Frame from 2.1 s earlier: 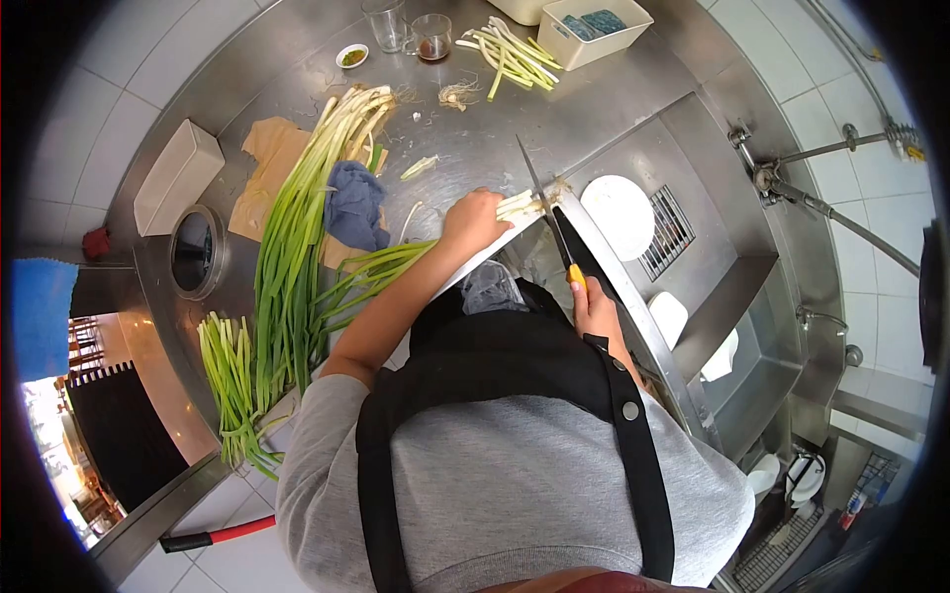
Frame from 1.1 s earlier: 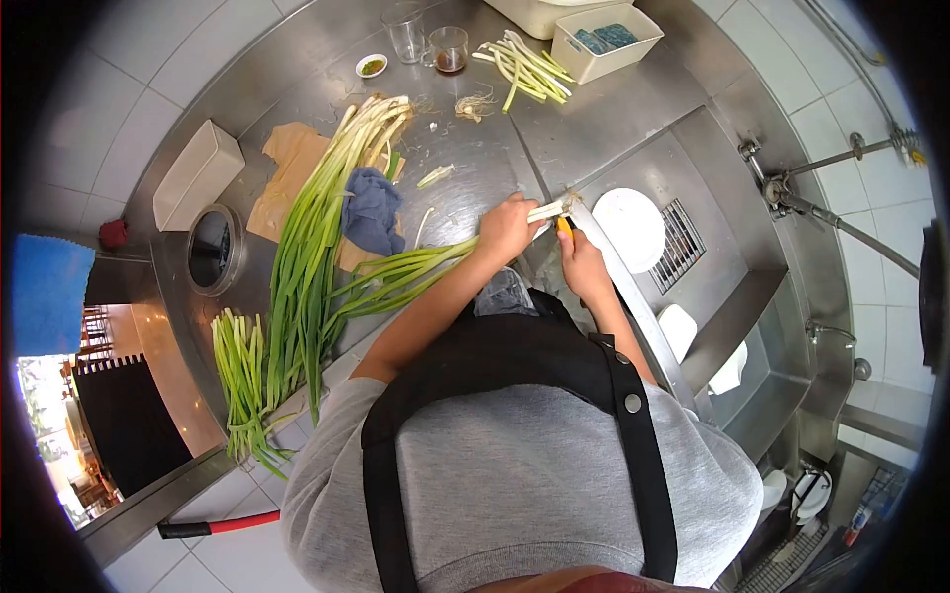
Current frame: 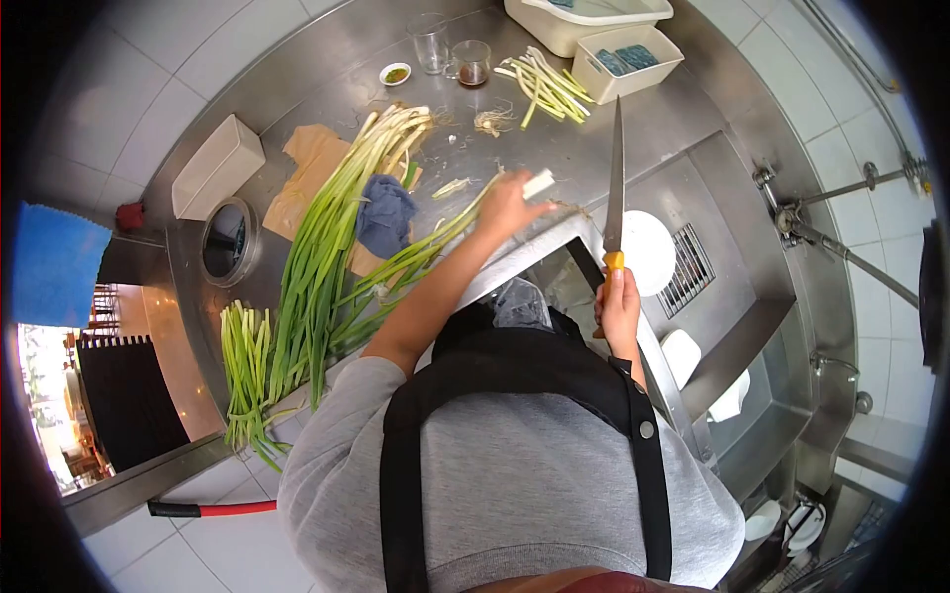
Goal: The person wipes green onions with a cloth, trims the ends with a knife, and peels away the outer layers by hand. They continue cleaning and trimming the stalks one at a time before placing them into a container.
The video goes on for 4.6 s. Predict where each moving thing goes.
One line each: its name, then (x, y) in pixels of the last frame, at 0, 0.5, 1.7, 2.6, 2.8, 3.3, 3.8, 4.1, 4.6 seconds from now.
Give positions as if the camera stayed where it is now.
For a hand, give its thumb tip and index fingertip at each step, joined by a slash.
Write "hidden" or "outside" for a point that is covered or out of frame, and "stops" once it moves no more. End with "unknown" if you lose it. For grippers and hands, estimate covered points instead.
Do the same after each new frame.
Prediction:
yellow-handled knife: (615, 215) (602, 230) (572, 230) (564, 243) (564, 249) (567, 254) (562, 237) (556, 225) (557, 225)
small bunch of green onions: (416, 255) (446, 236) (446, 236) (446, 236) (446, 236) (446, 236) (446, 236) (446, 236) hidden
green onion stalk: hidden (331, 201) (318, 212) (410, 246) (412, 246) (411, 247) (412, 247) (411, 247) (411, 236)
left hand: (554, 210)/(532, 181) (397, 129)/(380, 120) (383, 150)/(369, 142) (544, 241)/(546, 230) (544, 240)/(544, 232) (544, 242)/(543, 235) (544, 241)/(543, 233) (545, 243)/(544, 236) (425, 146)/(412, 149)
right hand: (617, 270)/(601, 273) (608, 285)/(595, 287) (586, 290)/(580, 291) (579, 299)/(580, 299) (580, 304)/(582, 305) (584, 307)/(587, 314) (578, 277)/(583, 288) (569, 257)/(576, 266) (573, 269)/(575, 276)

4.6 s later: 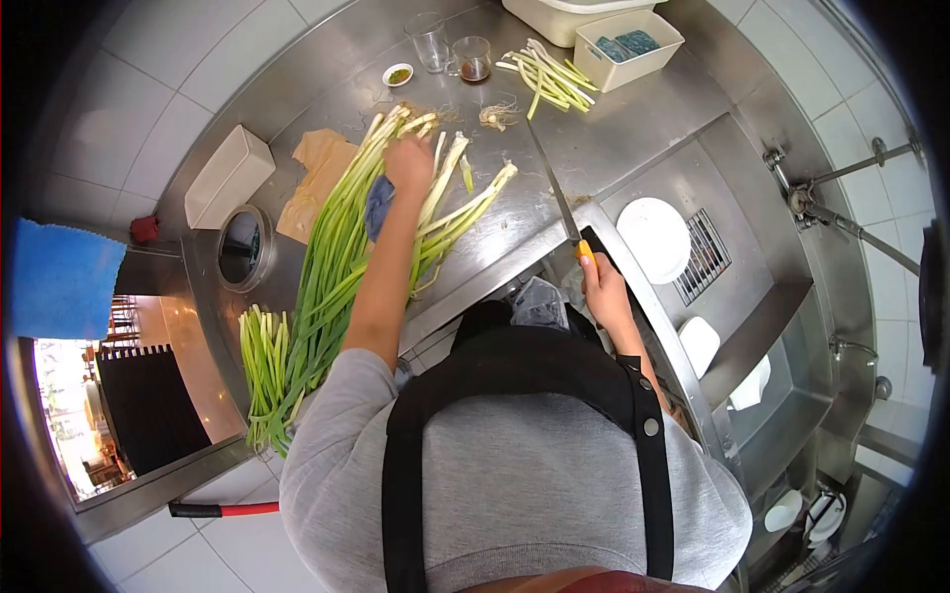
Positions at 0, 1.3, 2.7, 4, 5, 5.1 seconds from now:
yellow-handled knife: (567, 215) (569, 233) (572, 219) (569, 237) (561, 224) (560, 221)
green onion stalk: (371, 185) (434, 230) (432, 251) hidden hidden hidden
few green onions: hidden hidden (343, 195) (432, 253) (404, 262) (378, 244)
left hand: (432, 143)/(419, 147) (525, 235)/(535, 223) (393, 144)/(386, 131) (546, 235)/(546, 225) (511, 195)/(510, 185) (468, 162)/(465, 151)
right hand: (585, 258)/(587, 265) (587, 281)/(595, 287) (589, 271)/(588, 275) (584, 289)/(591, 291) (571, 256)/(580, 262) (573, 257)/(580, 263)

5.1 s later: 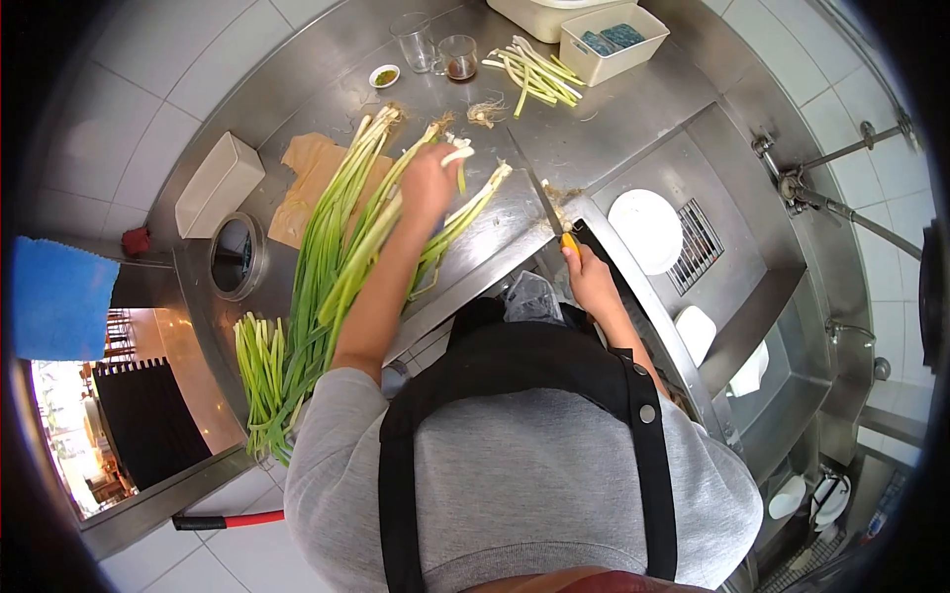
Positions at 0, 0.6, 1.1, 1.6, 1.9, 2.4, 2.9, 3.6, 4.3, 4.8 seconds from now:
yellow-handled knife: (552, 215) (565, 217) (569, 224) (606, 197) (607, 217) (604, 251) (597, 237) (589, 225) (576, 253) (581, 254)
few green onions: (371, 245) (379, 203) hidden hidden hidden hidden hidden hidden hidden hidden
green onion stalk: (378, 196) (338, 189) (407, 257) (403, 232) (398, 231) (404, 230) (400, 235) (400, 235) (426, 258) (433, 273)
onion root trimmings: hidden (559, 192) (559, 192) (559, 192) (559, 192) (559, 192) (538, 185) hidden hidden hidden
left hand: (458, 159)/(454, 149) (401, 134)/(399, 120) (503, 232)/(512, 220) (499, 191)/(500, 173) (476, 188)/(469, 169) (480, 192)/(479, 177) (540, 191)/(548, 189) (347, 183)/(339, 174) (535, 229)/(536, 218) (542, 229)/(548, 219)
right hand: (566, 250)/(574, 256) (580, 267)/(582, 272) (582, 270)/(583, 272) (605, 249)/(601, 256) (603, 270)/(601, 276) (591, 307)/(589, 309) (587, 304)/(583, 299) (591, 275)/(588, 276) (589, 293)/(593, 292) (596, 293)/(604, 294)

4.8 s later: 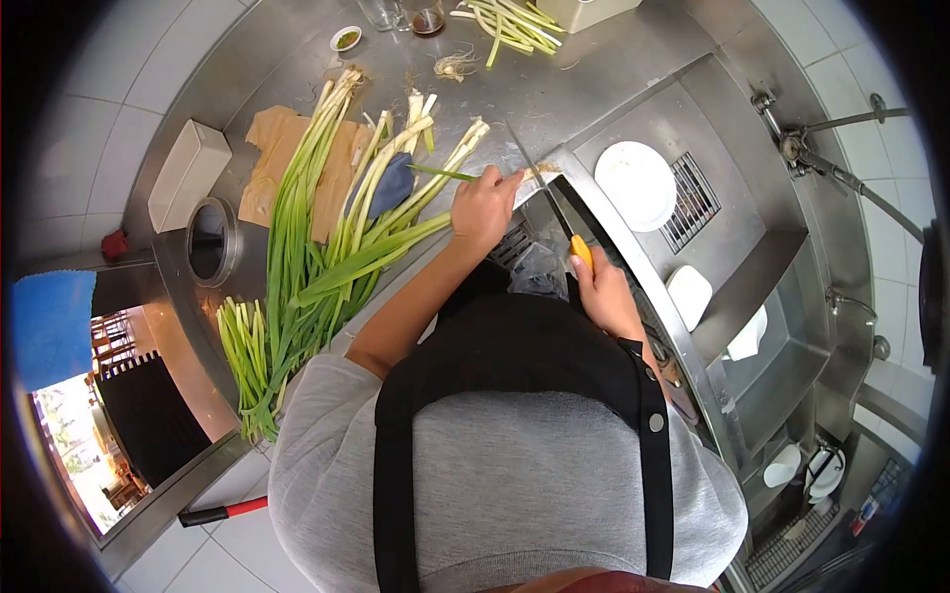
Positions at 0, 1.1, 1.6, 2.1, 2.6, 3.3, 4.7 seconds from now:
yellow-handled knife: (560, 215) (543, 180) (581, 154) (592, 165) (566, 177) (579, 186) (560, 200)
blue-grey cloth: (390, 184) (390, 184) (390, 184) (390, 184) (390, 184) (226, 118) (330, 232)
green onion stalk: (401, 242) (398, 245) (353, 246) (353, 246) (353, 246) (353, 246) hidden
few green onions: hidden hidden hidden hidden (293, 204) hidden (382, 246)
onion root trimmings: hidden (546, 168) (536, 163) (180, 222) hidden hidden hidden
left hand: (516, 188)/(522, 176) (510, 184)/(514, 170) (543, 178)/(549, 165) (188, 211)/(176, 213) (353, 131)/(339, 112) (190, 138)/(184, 130) (485, 204)/(502, 175)
right hand: (576, 258)/(587, 257) (551, 208)/(567, 214) (590, 210)/(585, 208) (602, 227)/(593, 230) (582, 235)/(578, 236) (589, 245)/(583, 244) (571, 257)/(576, 257)

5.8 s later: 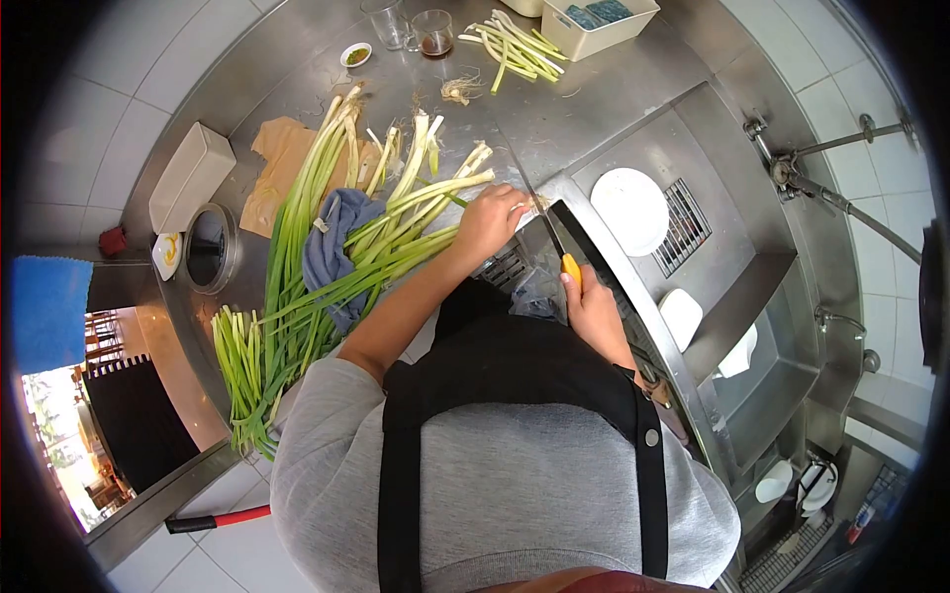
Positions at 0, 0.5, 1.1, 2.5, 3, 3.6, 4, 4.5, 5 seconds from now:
yellow-handled knife: (552, 230) (538, 206) (533, 203) (575, 177) (537, 190) (565, 207) (535, 209) (540, 211) (546, 212)
few green onions: (401, 259) (402, 261) (383, 241) (383, 241) (383, 241) (383, 241) hidden hidden hidden
bunch of green onions: hidden (298, 205) (294, 212) (274, 236) (291, 225) (288, 206) (343, 235) (378, 228) (377, 229)
left hand: (524, 209)/(525, 201) (522, 208)/(520, 197) (352, 119)/(335, 120) (223, 192)/(218, 184) (330, 140)/(319, 130) (281, 123)/(286, 126) (471, 210)/(465, 191) (511, 208)/(496, 193) (509, 206)/(502, 193)
right hand: (566, 275)/(577, 277) (547, 238)/(561, 241) (550, 245)/(560, 252) (580, 245)/(572, 243) (550, 242)/(546, 242) (574, 263)/(570, 265) (551, 262)/(552, 260) (551, 260)/(556, 260) (557, 260)/(565, 262)

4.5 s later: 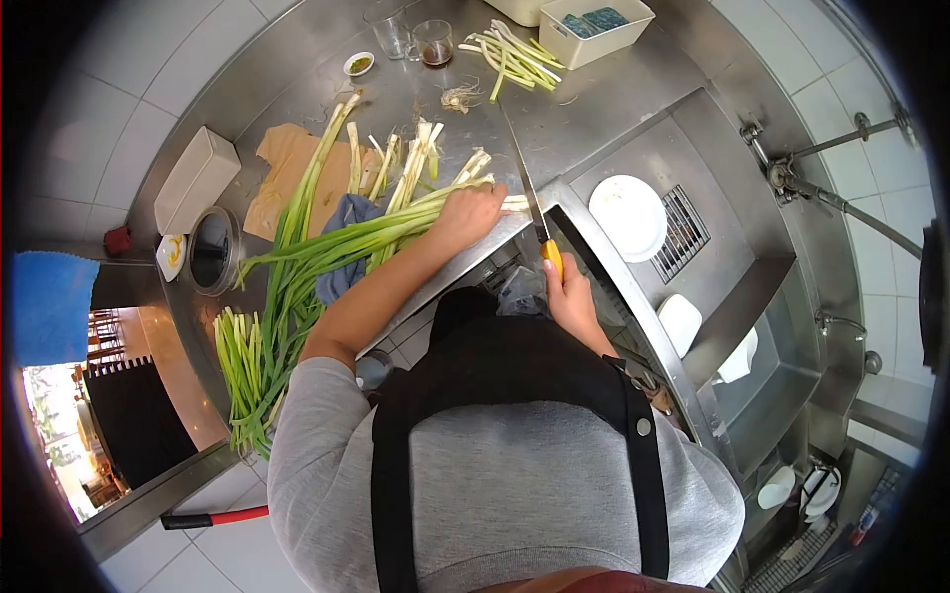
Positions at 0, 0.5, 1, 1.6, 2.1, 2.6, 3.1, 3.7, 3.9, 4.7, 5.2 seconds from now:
yellow-handled knife: (536, 215) (542, 216) (538, 205) (540, 204) (533, 192) (536, 195) (541, 209) (592, 178) (593, 179) (562, 224) (563, 223)
bunch of green onions: (378, 233) (377, 234) (382, 244) (380, 244) (380, 239) (379, 235) (328, 210) stops
onion root trimmings: hidden hidden hidden hidden hidden hidden (523, 209) (428, 140) (205, 197) hidden hidden
left hand: (508, 213)/(493, 198) (506, 211)/(499, 199) (518, 213)/(505, 205) (520, 213)/(506, 204) (522, 215)/(509, 205) (523, 214)/(507, 202) (489, 187)/(469, 135) (439, 151)/(441, 140) (220, 181)/(211, 175) (333, 136)/(321, 131) (320, 162)/(309, 156)
right hand: (547, 263)/(552, 263) (553, 263)/(561, 265) (546, 242)/(559, 248) (547, 232)/(562, 240) (537, 211)/(552, 220) (544, 226)/(555, 235) (552, 235)/(551, 249) (606, 224)/(589, 232) (606, 226)/(590, 236) (574, 278)/(568, 282) (575, 275)/(571, 284)

